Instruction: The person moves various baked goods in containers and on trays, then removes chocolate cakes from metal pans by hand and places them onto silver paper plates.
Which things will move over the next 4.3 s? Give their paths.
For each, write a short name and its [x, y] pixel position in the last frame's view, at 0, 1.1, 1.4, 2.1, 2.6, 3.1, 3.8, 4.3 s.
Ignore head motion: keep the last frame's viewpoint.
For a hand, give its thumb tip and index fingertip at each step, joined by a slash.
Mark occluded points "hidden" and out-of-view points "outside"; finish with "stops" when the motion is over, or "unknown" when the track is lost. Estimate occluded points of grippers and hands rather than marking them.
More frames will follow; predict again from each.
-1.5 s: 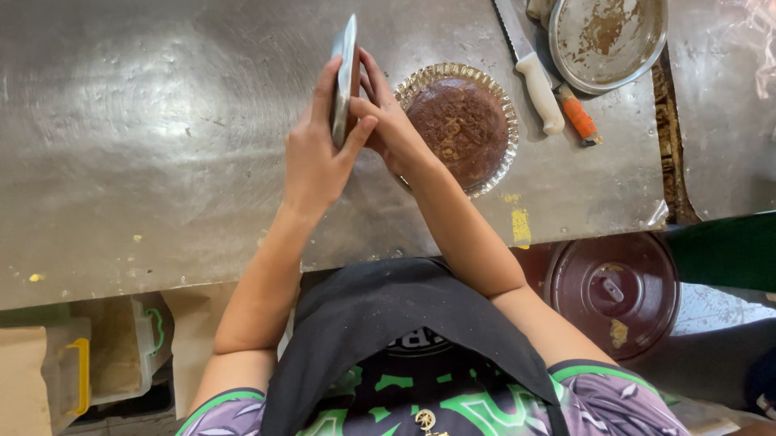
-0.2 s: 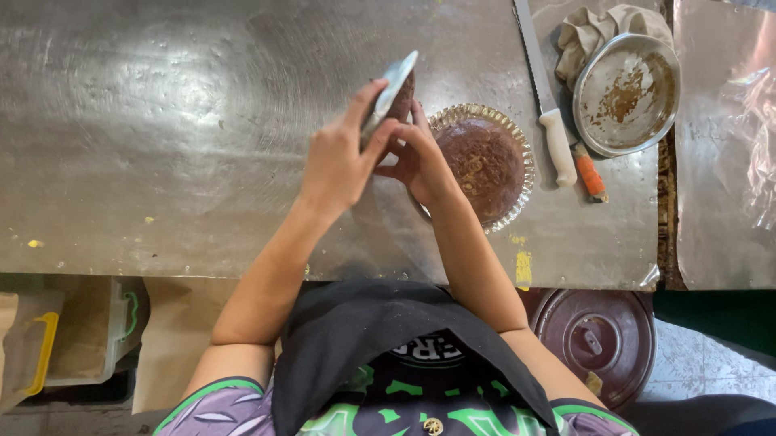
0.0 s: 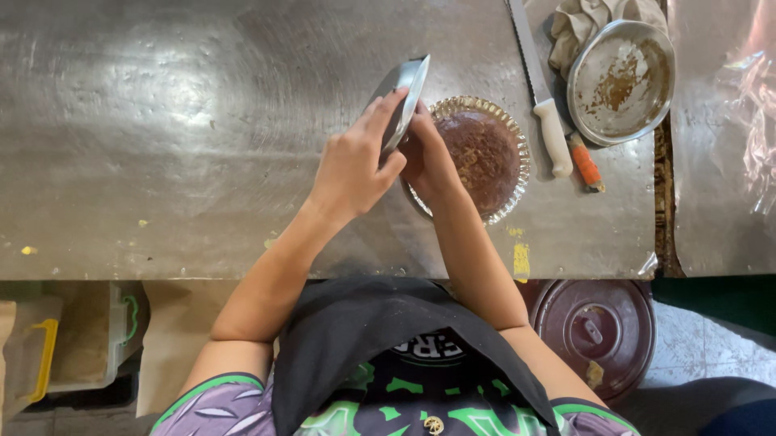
round metal cake pan: [400, 107] [330, 96] [320, 112] [318, 132] stops
domed chocolate cake: [407, 121] [407, 142] [470, 136] [478, 157] [477, 161] [466, 162] [456, 159] [461, 157]
left hand: [399, 148]/[401, 82] [306, 77]/[309, 44] [278, 106]/[259, 74] [401, 154]/[403, 126] [457, 162]/[453, 125] [455, 154]/[444, 125] [445, 127]/[443, 109] [433, 127]/[431, 116]
right hand: [409, 113]/[402, 83] [457, 152]/[442, 128] [521, 151]/[515, 115] [456, 205]/[445, 151] [512, 173]/[534, 147] [525, 159]/[536, 141] [525, 162]/[546, 140] [515, 141]/[520, 123]

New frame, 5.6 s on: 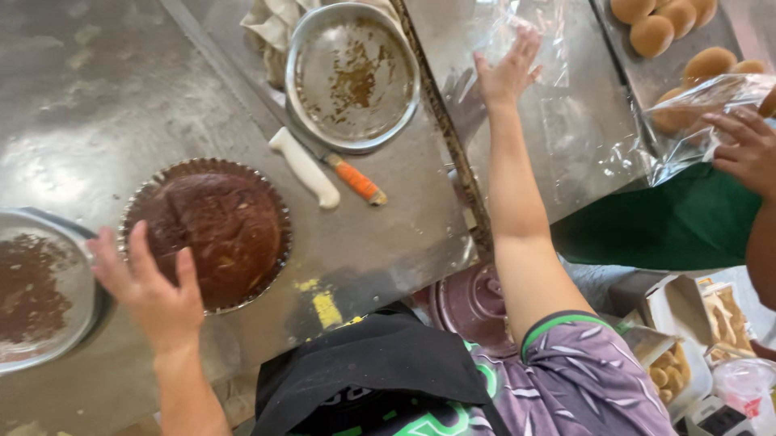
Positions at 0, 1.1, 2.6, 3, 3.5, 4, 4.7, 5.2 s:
left hand: [188, 247]/[151, 228] [406, 332]/[435, 287] outside/[443, 402] outside [458, 428]/[458, 396] outside outside outside
right hand: [478, 57]/[519, 30] [419, 258]/[380, 217] outside outside outside [533, 404]/[497, 397] outside outside

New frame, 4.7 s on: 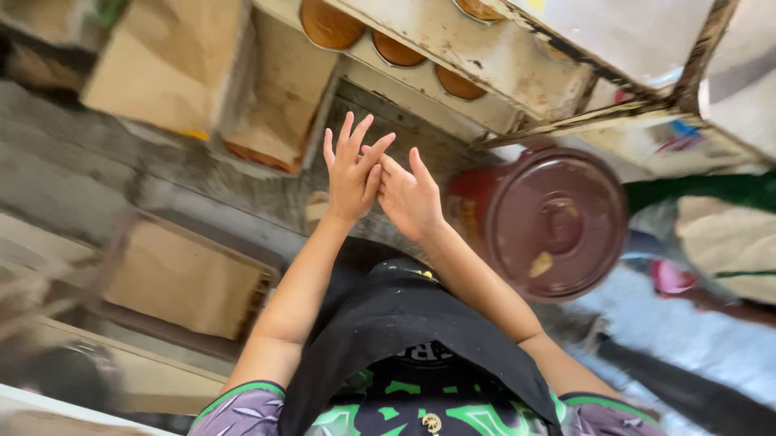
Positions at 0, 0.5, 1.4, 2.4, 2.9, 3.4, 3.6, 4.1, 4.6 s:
left hand: [381, 159]/[391, 132] [480, 231]/[512, 216] [430, 426]/[419, 429] [397, 398]/[377, 399] [369, 384]/[359, 396] [395, 378]/[389, 392] [422, 382]/[418, 394] [458, 369]/[456, 380] [423, 365]/[422, 374]
right hand: [419, 147]/[363, 148] [503, 284]/[497, 225] outside [383, 407]/[377, 419] [367, 392]/[359, 406] [395, 383]/[390, 400] [420, 385]/[418, 401] [456, 372]/[458, 386] [424, 372]/[426, 382]

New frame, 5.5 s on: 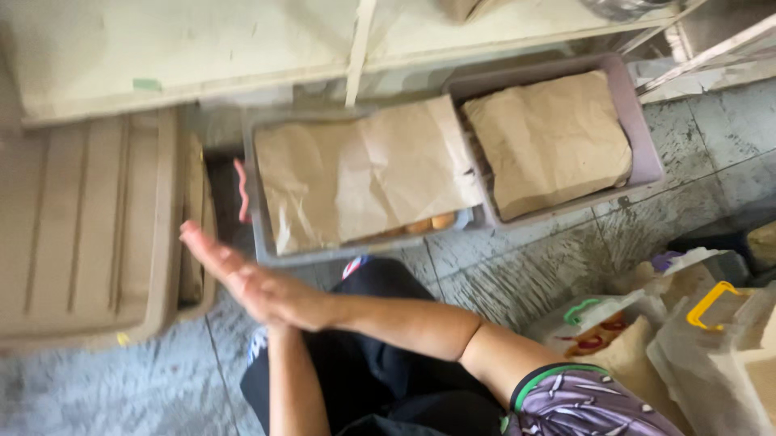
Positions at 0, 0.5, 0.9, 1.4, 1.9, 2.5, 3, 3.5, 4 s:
left hand: [234, 263]/[216, 244] [230, 252]/[197, 233] [147, 288]/[44, 268] unknown
right hand: [251, 294]/[216, 254] [245, 285]/[200, 240] [110, 276]/[98, 217] unknown

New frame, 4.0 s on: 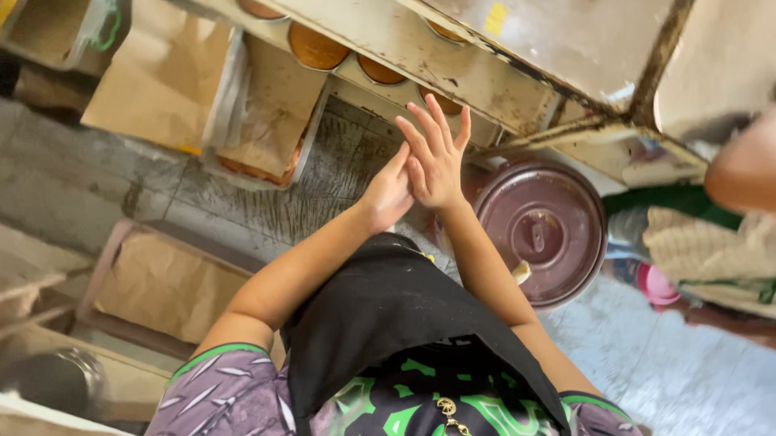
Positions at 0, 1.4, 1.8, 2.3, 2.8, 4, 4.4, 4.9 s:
brown paper sheet: hidden outside outside outside outside [425, 86] [465, 176] [434, 202]
left hand: [407, 147]/[439, 142] [88, 424]/outside [85, 433]/[84, 434] outside outside outside [375, 107]/[378, 90] [344, 149]/[346, 130]
right hand: [409, 157]/[403, 120] outside/[6, 325] outside outside outside [541, 135]/[536, 131] [544, 230]/[544, 225] [515, 242]/[515, 231]

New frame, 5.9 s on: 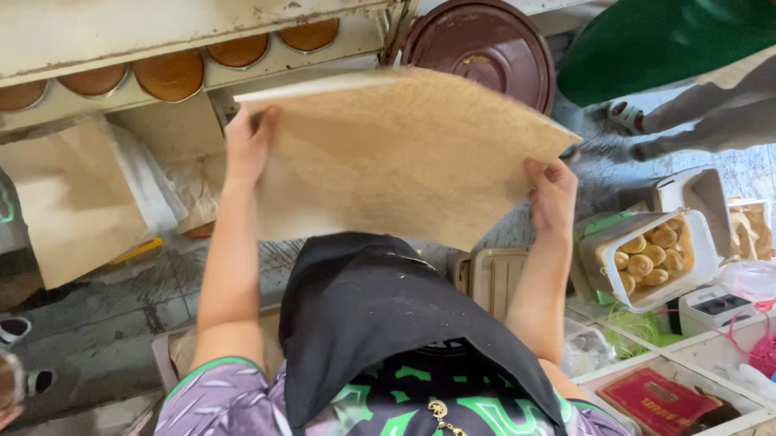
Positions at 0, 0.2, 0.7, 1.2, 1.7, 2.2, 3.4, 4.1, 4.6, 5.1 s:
brown paper sheet: [394, 157] [379, 161] [361, 109] [360, 134] [471, 107] [695, 246] [751, 273] [712, 280] [744, 346] hidden
left hand: [273, 112]/[272, 109] [239, 119]/[239, 122] [211, 96]/[209, 103] [218, 106]/[217, 99] [274, 63]/[267, 79] [593, 103]/[583, 104] [706, 256]/[722, 256] [674, 233]/[678, 235] [604, 335]/[598, 340] outside
right hand: [530, 160]/[531, 151] [527, 145]/[530, 142] [500, 133]/[501, 126] [489, 154]/[488, 147] [548, 181]/[553, 174] [606, 345]/[611, 344] [608, 292]/[601, 294] [651, 276]/[657, 290] [551, 343]/[546, 353] [274, 323]/[269, 325]

